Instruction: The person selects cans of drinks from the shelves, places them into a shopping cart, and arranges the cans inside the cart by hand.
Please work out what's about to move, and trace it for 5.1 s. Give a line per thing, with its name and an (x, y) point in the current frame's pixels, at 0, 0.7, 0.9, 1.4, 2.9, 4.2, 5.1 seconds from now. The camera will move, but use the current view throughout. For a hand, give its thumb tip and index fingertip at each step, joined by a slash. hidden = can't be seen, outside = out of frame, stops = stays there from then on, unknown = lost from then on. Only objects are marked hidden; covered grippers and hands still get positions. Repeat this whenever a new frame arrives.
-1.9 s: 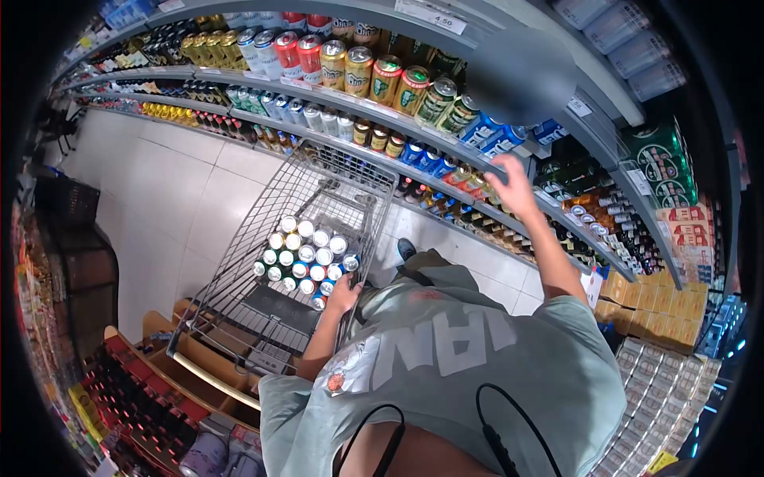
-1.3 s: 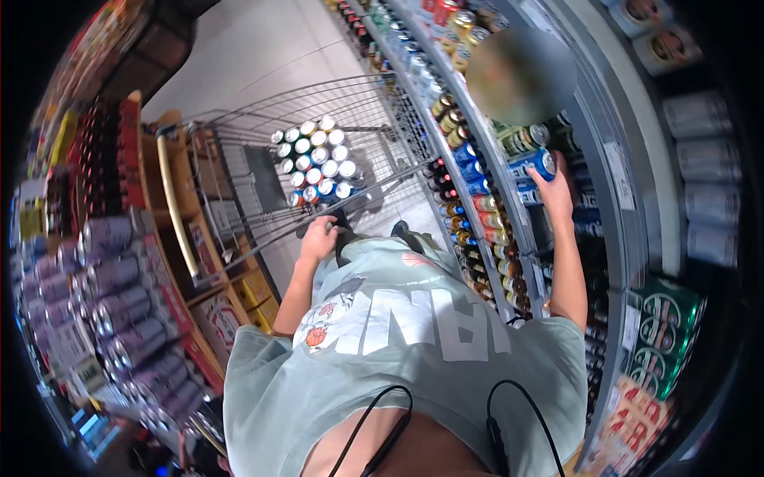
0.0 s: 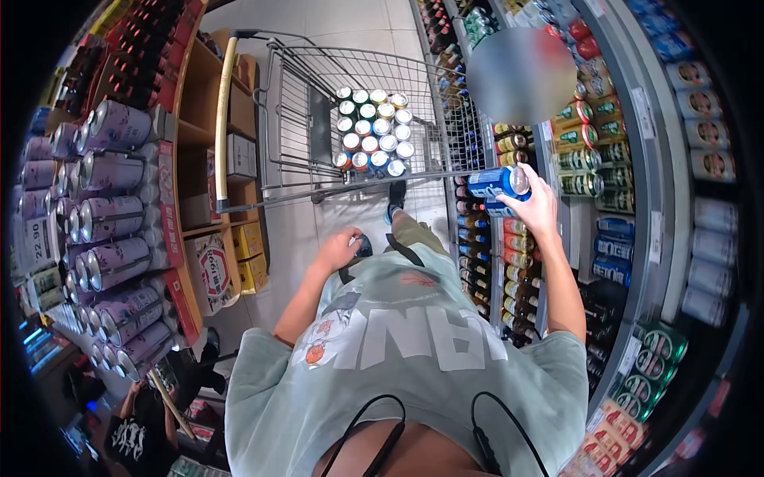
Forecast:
blue beer can: (498, 182) (529, 178) (566, 208) (589, 216) (579, 211) stops
blue beer can: (378, 160) (378, 160) (378, 160) (378, 160) (378, 160) (382, 158) (427, 142)
blue beer can: (395, 168) (395, 168) (395, 168) (395, 168) (395, 168) (398, 165) (515, 207)
left hand: (358, 241)/(358, 234) (365, 169)/(363, 168) (361, 169)/(358, 164) (335, 220)/(338, 209) (376, 164)/(385, 150) (381, 161)/(388, 155) (426, 151)/(428, 120)
right hand: (503, 198)/(522, 164) (531, 190)/(553, 168) (563, 218)/(592, 205) (588, 222)/(612, 214) (459, 159)/(458, 154) (403, 167)/(401, 157) (530, 225)/(540, 212)

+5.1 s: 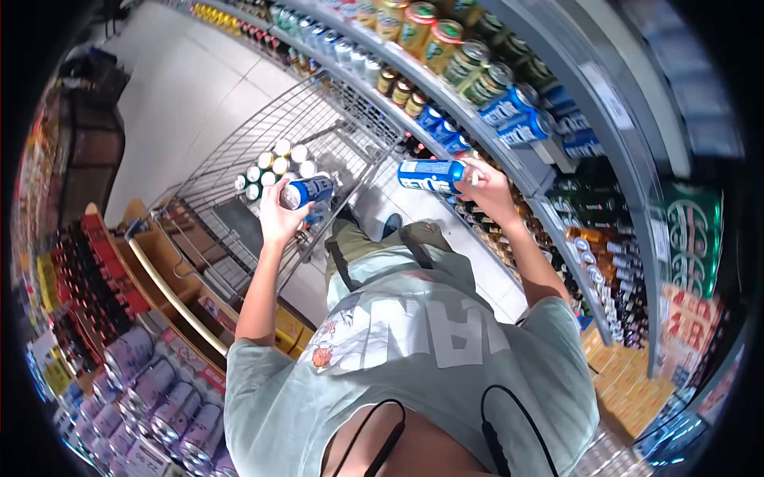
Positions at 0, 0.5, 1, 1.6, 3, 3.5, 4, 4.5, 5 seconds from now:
blue beer can: (309, 191) (509, 184) (559, 177) (542, 157) stops
blue beer can: (431, 175) (551, 233) (535, 267) (580, 205) (556, 175) stops
white wheat beer can: (321, 182) (321, 182) (321, 182) (321, 182) (321, 182) (321, 181) (323, 181) (354, 151) (522, 242)
white wheat beer can: (304, 189) (304, 189) (304, 189) (304, 189) (304, 189) (305, 189) (305, 191) (310, 196) (326, 171)
left hand: (311, 204)/(289, 180) (498, 192)/(538, 187) (560, 160)/(581, 184) (543, 148)/(566, 164) (294, 218)/(286, 203) (298, 193)/(295, 180) (300, 190)/(297, 183) (308, 208)/(306, 190) (324, 196)/(313, 152)
right hand: (455, 186)/(458, 161) (558, 254)/(577, 234) (540, 285)/(558, 274) (583, 219)/(602, 208) (395, 197)/(391, 180) (320, 193)/(321, 168) (321, 187)/(326, 167) (359, 158)/(365, 129) (535, 279)/(559, 238)

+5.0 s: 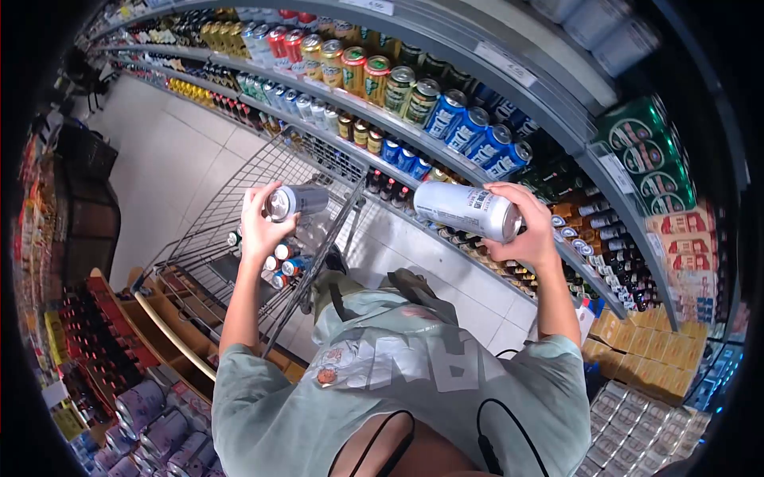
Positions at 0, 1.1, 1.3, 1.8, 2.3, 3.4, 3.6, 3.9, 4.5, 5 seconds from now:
white wheat beer can: (467, 211) (633, 86) (628, 85) (609, 93) (608, 98) stops
white wheat beer can: (296, 200) (575, 41) (574, 52) (578, 60) (581, 66) stops
left hand: (296, 218)/(281, 182) (593, 38)/(599, 6) (589, 50)/(597, 17) (591, 56)/(602, 27) (597, 59)/(609, 43) (363, 214)/(363, 207) (360, 269)/(359, 264) (353, 306)/(353, 302) (258, 291)/(257, 287) (267, 244)/(261, 242)
right hand: (489, 239)/(491, 189) (646, 67)/(661, 74) (639, 61)/(656, 79) (605, 70)/(633, 66) (617, 69)/(634, 80) unknown

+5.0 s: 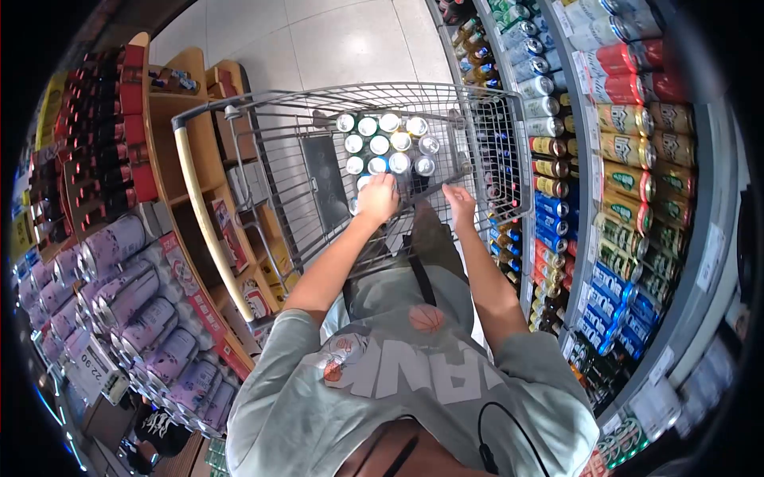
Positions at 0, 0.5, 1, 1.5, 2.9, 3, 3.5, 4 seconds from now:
white wheat beer can: (424, 166) (425, 167) (425, 167) (435, 176) (587, 444) (591, 462) (646, 470) (677, 418)
white wheat beer can: (399, 163) (401, 164) (399, 166) (402, 166) (618, 386) (644, 417) (694, 414) (695, 373)
left hand: (396, 192)/(390, 181) (411, 173)/(392, 152) (408, 172)/(390, 153) (409, 175)/(394, 160) (638, 435)/(672, 386) (657, 457)/(690, 417) unknown
right hand: (445, 185)/(446, 188) (417, 177)/(439, 156) (418, 175)/(435, 155) (426, 182)/(444, 167) (566, 462)/(610, 449) (569, 476)/(611, 469) (630, 476)/(658, 476) (666, 435)/(690, 417)

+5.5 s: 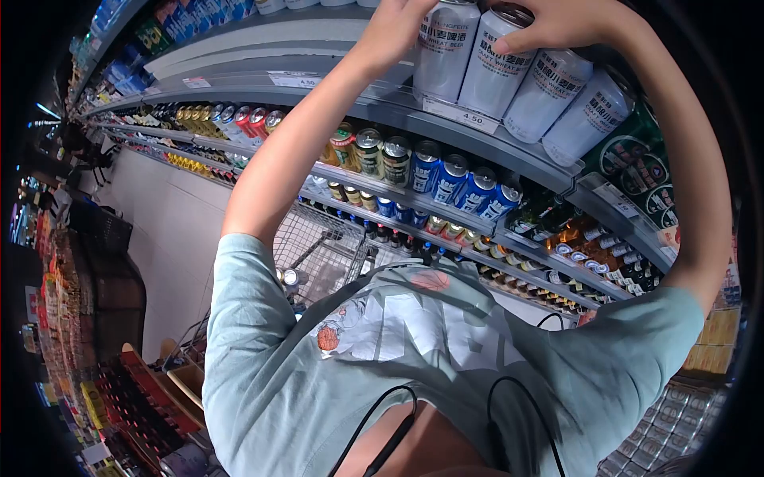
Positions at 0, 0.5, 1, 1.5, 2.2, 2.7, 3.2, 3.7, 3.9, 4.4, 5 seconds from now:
metal shopping cart: (313, 256) (313, 256) (268, 333) (269, 330) (254, 318) (248, 309) stops
white wheat beer can: (288, 276) (288, 276) (288, 276) (288, 276) (288, 276) (271, 266) (282, 271) (286, 268) (290, 264) (278, 243) (357, 271)
gold and white beer can: (274, 289) (274, 289) (274, 289) (274, 289) (274, 289) (274, 289) (259, 279) (262, 282) (265, 283) (234, 292) (199, 253)
left hand: outside (258, 223)/(249, 209) (309, 366)/(303, 364) (312, 366)/(311, 363) (291, 359)/(289, 352) (259, 309)/(257, 310) (263, 286)/(251, 274) (266, 287)/(255, 276) (269, 284)/(254, 277) (227, 292)/(219, 285) (183, 234)/(180, 205)
right hand: (500, 50)/(502, 13) (471, 100)/(416, 12) (326, 320)/(317, 298) (327, 296)/(336, 297) (299, 305)/(304, 294) (263, 273)/(257, 250) (272, 275)/(268, 258) (276, 272)/(273, 256) (280, 268)/(277, 251) (262, 251)/(262, 224) (329, 336)/(292, 271)

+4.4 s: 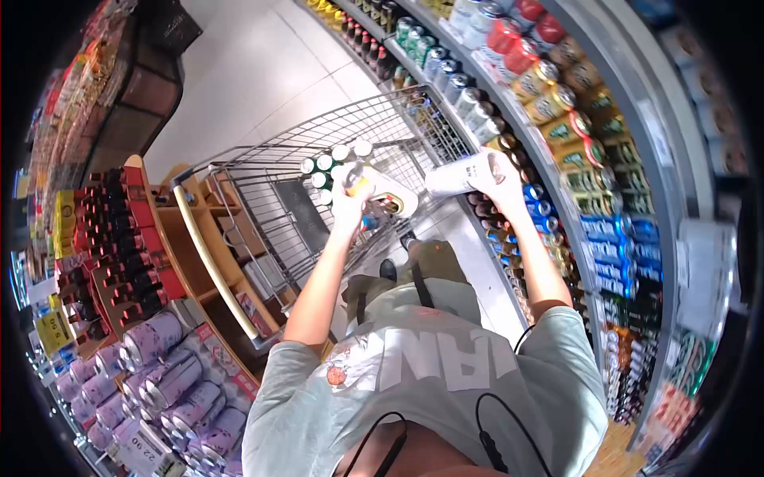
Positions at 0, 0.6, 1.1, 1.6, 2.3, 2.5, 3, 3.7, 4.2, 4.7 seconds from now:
white wheat beer can: (463, 175) (611, 309) (707, 280) (723, 205) (702, 208) stops
gold and white beer can: (380, 191) (532, 170) (712, 158) (703, 147) (692, 165) (692, 165) (699, 165) stops
left hand: (371, 186)/(360, 168) (604, 211)/(604, 160) unknown
right hand: (469, 183)/(480, 153) (612, 377)/(651, 345) unknown

